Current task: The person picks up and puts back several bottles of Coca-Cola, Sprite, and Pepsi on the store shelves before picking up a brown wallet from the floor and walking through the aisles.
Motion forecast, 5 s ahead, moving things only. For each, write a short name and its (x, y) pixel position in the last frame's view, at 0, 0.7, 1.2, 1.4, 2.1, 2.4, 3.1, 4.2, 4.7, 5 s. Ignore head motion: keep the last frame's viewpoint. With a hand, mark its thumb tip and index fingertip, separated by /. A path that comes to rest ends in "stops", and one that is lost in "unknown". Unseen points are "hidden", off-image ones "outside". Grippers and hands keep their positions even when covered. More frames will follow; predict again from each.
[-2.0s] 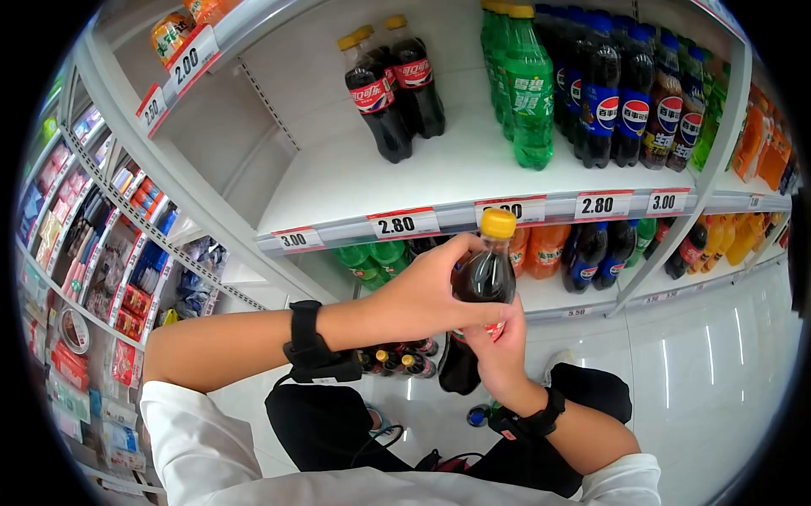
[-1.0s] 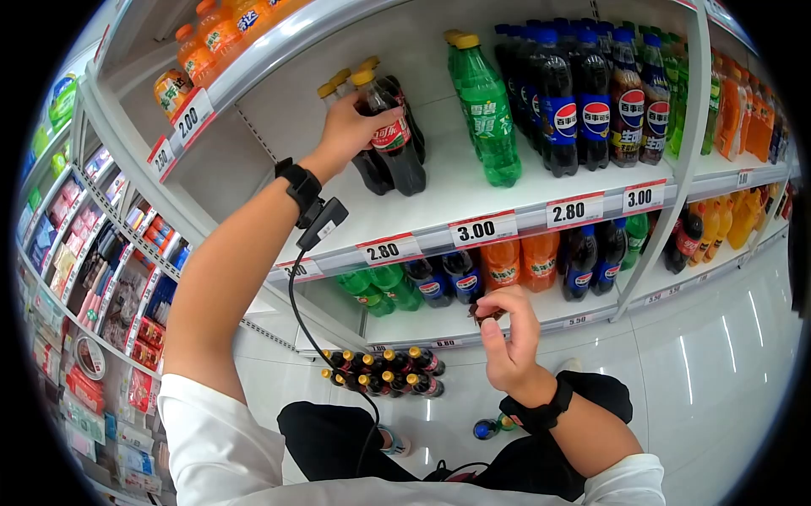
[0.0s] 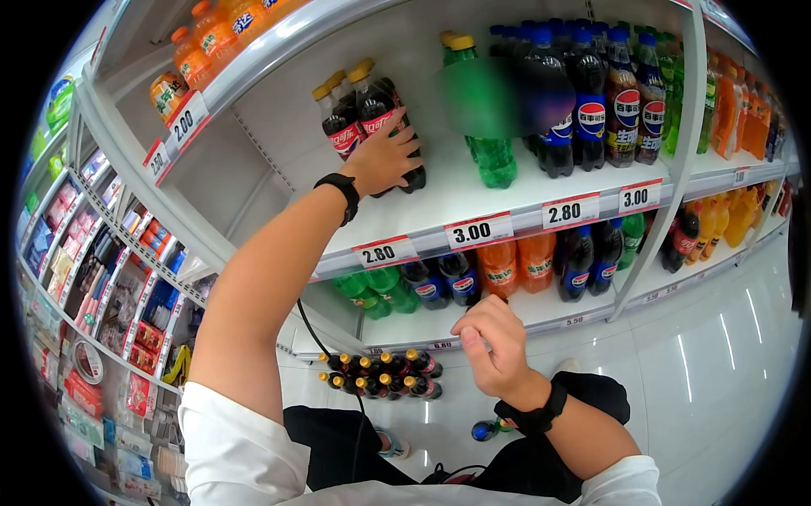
Coca-Cola bottle with yellow cap: (384, 125) (376, 125) hidden hidden hidden hidden hidden (387, 171) stops
Coca-Cola bottle with red and green label: (423, 387) (423, 387) (423, 387) (423, 387) (426, 385) (428, 384) (431, 387) (319, 337) (326, 363) (345, 353)
Coca-Cola bottle with red and blue label: (424, 364) (424, 364) (424, 364) (424, 364) (426, 362) (428, 361) (448, 367) (367, 298) (385, 332) (390, 321)
left hand: (406, 180)/(421, 158) (411, 175)/(428, 154) (396, 337)/(395, 333) (393, 357)/(389, 356) (422, 359)/(413, 346) (434, 360)/(421, 348) (437, 366)/(435, 352) (316, 260)/(316, 243) (338, 267)/(345, 247) (360, 258)/(362, 252)
right hand: (463, 327)/(463, 331) (457, 319)/(457, 326) (467, 306)/(459, 317) (456, 308)/(451, 316) (435, 316)/(441, 324) (434, 323)/(442, 331) (440, 327)/(450, 331) (437, 299)/(388, 316) (454, 383)/(396, 378) (450, 366)/(392, 370)

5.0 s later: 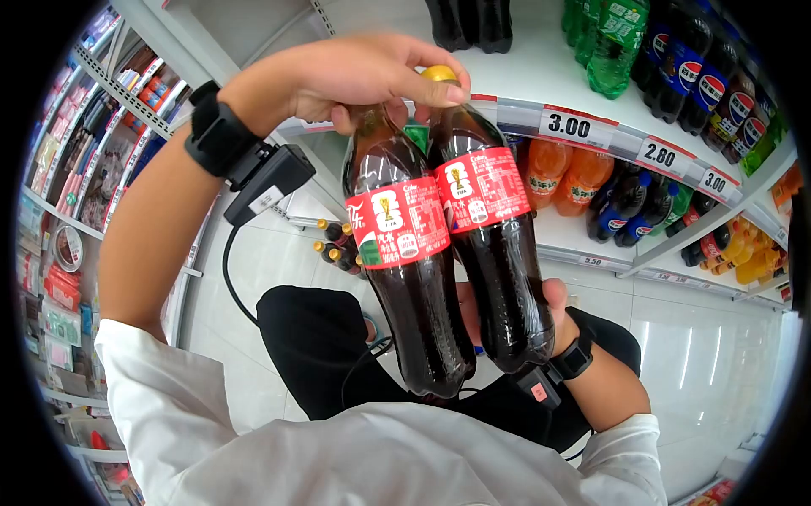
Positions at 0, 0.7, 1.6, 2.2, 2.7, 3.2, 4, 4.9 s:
Coca-Cola bottle with red and green label: (400, 230) (419, 219) (375, 215) (381, 215) (367, 218) (371, 230) (363, 237) (369, 252)
Coca-Cola bottle with red and blue label: (484, 197) (490, 192) (458, 201) (437, 203) (451, 209) (446, 233) (427, 241) (464, 237)
left hand: (467, 97)/(458, 94) (469, 100)/(466, 103) (360, 152)/(419, 159) (362, 207)/(420, 203) (373, 201)/(407, 207) (377, 207)/(403, 220) (375, 212)/(400, 228) (412, 258)/(415, 228)
right hand: (550, 282)/(447, 264) (512, 264)/(447, 250) (502, 264)/(444, 254) (485, 245)/(434, 246) (465, 245)/(454, 237) (467, 263)/(447, 257) (449, 272)/(428, 256) (509, 258)/(453, 240)

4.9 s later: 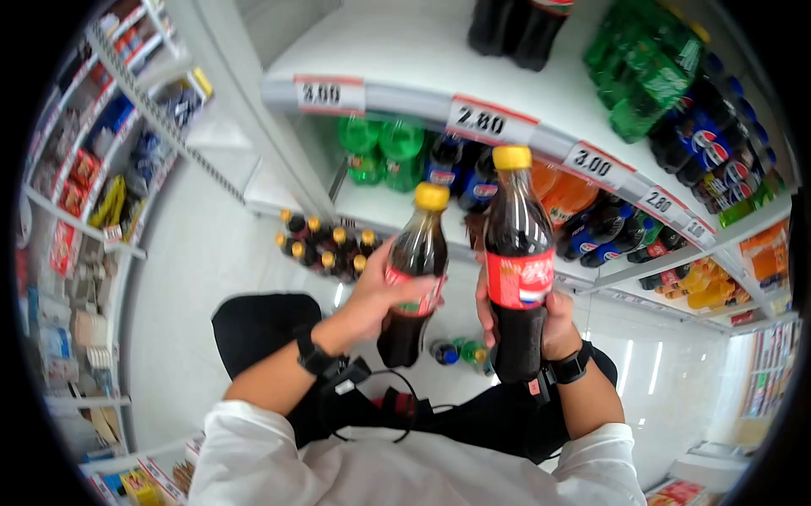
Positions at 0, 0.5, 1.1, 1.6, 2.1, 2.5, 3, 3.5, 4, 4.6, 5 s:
Coca-Cola bottle with red and green label: (413, 281) outside outside outside (602, 41) (602, 41) (602, 41) (602, 41) (602, 41) (602, 41) outside
Coca-Cola bottle with red and blue label: (520, 272) (691, 286) (694, 317) (680, 305) (693, 307) (792, 269) (618, 31) (611, 35) (618, 34) (601, 20) (585, 10)
left hand: (434, 280)/(430, 243) outside outside outside (641, 290)/(642, 221) (725, 233)/(719, 122) (630, 21)/outside (621, 23)/outside (611, 21)/outside (559, 92)/(573, 74) (548, 81)/(557, 62)
right hand: (556, 296)/(482, 265) (651, 282)/(582, 223) (655, 314)/(580, 258) (642, 303)/(567, 246) (588, 303)/(585, 245) (678, 279)/(659, 232) (654, 271)/(631, 249) (646, 275)/(617, 264) (620, 279)/(594, 276) (613, 283)/(588, 283) (617, 283)/(591, 285)

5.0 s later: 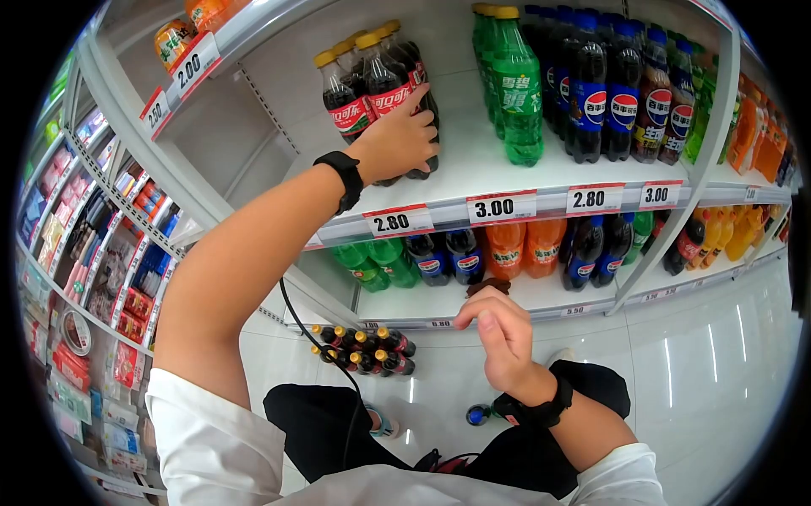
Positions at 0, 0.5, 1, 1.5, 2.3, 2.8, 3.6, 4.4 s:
Coca-Cola bottle with red and green label: (351, 118) (345, 160) stops
Coca-Cola bottle with red and blue label: (392, 101) (381, 146) stops
Coca-Cola Zero bottle with yellow cap: (397, 342) (397, 342) (397, 342) (384, 336) (376, 340) (384, 347) (395, 338) (403, 331)
Coca-Cola Zero bottle with yellow cap: (395, 363) (395, 363) (395, 363) (392, 359) (352, 364) (340, 354) (323, 338) (308, 318)
left hand: (423, 164)/(422, 145) (440, 298)/(448, 286) (376, 347)/(366, 331) (396, 333)/(384, 323) (373, 338)/(366, 309) (353, 315)/(349, 296) (332, 304)/(332, 293) (297, 273)/(320, 259)
right hand: (478, 312)/(463, 321) (490, 295)/(469, 308) (466, 298)/(453, 310) (421, 318)/(426, 325) (407, 371)/(408, 324) (389, 375)/(392, 359) (406, 354)/(405, 357) (415, 341)/(389, 352)

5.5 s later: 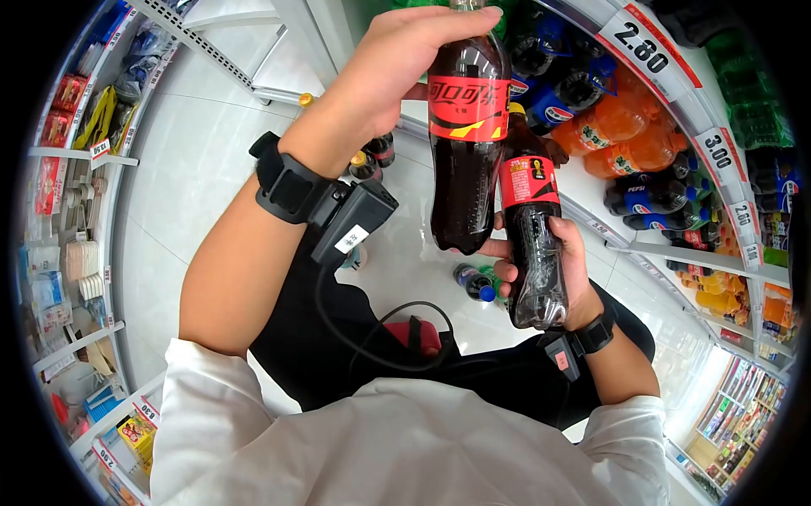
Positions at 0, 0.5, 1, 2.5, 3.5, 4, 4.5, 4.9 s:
Coca-Cola Zero bottle with yellow cap: (531, 202) (507, 203) (486, 210) (459, 213) stops
Coca-Cola Zero bottle with yellow cap: (468, 114) (463, 142) (448, 183) (433, 213) stops
Coca-Cola Zero bottle with yellow cap: (329, 154) (329, 154) (329, 154) (329, 154) (329, 154) (335, 160) (327, 200) (337, 228)
left hand: (491, 15)/(497, 36) (514, 142)/(500, 111) (481, 184)/(474, 161) (439, 218)/(442, 205) (383, 178)/(383, 168) (326, 152)/(327, 131) (312, 175)/(297, 178) (316, 190)/(307, 191)
right hand: (555, 209)/(497, 215) (538, 191)/(510, 204) (491, 232)/(508, 192) (454, 223)/(463, 197) (465, 229)/(467, 200) (536, 239)/(549, 204) (518, 259)/(521, 237) (494, 256)/(495, 239)

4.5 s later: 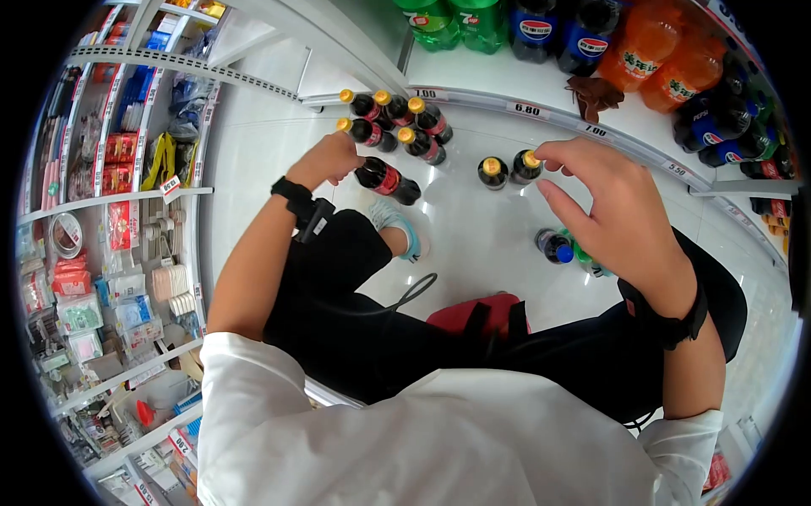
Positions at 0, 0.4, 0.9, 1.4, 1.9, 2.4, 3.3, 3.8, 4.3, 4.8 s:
Coca-Cola Zero bottle with yellow cap: (385, 180) (397, 204) (437, 197) stops
Coca-Cola bottle with red and green label: (370, 134) (370, 134) (370, 134) (370, 134) (370, 134) (373, 132) (213, 207) outside hidden hidden
Coca-Cola bottle with red and green label: (367, 109) (367, 109) (367, 109) (367, 109) (367, 109) (367, 109) (260, 125) (255, 128) outside outside
left hand: (363, 158)/(349, 164) (363, 169)/(358, 172) (422, 203)/(422, 196) (433, 204)/(431, 191) (355, 104)/(335, 87) (358, 97)/(350, 91) (190, 109)/(172, 95) unknown
right hand: (555, 182)/(551, 156) (535, 189)/(532, 170) (529, 196)/(525, 179) (535, 209)/(531, 189) (527, 197)/(526, 180) (519, 194)/(521, 178) (434, 193)/(434, 144) (371, 294)/(355, 112) (444, 343)/(355, 240) (521, 331)/(407, 208)

